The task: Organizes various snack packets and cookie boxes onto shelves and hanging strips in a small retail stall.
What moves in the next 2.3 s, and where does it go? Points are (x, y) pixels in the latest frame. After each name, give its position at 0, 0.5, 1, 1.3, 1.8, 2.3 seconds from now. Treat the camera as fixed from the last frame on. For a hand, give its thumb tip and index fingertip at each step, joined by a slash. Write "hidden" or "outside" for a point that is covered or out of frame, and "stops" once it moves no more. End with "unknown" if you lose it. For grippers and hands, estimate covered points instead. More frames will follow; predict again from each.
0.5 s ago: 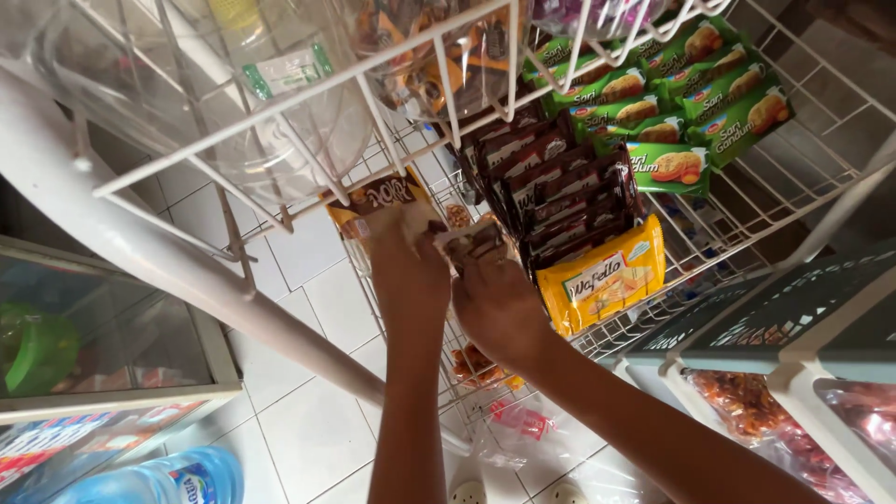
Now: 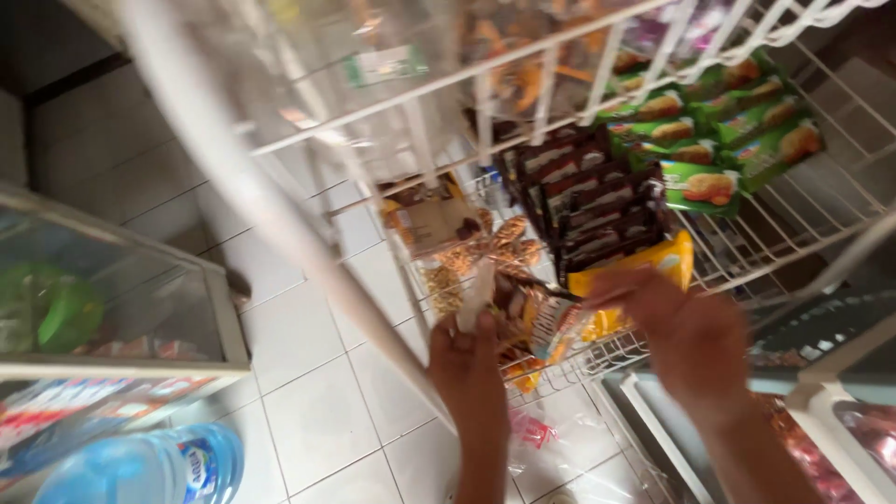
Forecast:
brown Malkist cracker packet: (529, 316) (512, 404) (508, 411) (483, 413) (382, 411) outside
brown and yellow Aoka bread packet: (428, 214) (419, 205) (344, 162) (355, 167) (355, 167) hidden
left hand: (483, 320)/(473, 311) (467, 417)/(454, 411) (460, 417)/(441, 414) (434, 427)/(422, 423) outside/(255, 497) outside
right hand: (633, 313)/(631, 331) (431, 231)/(425, 219) (407, 172)/(400, 150) (465, 233)/(462, 236) (412, 437)/(425, 401) outside

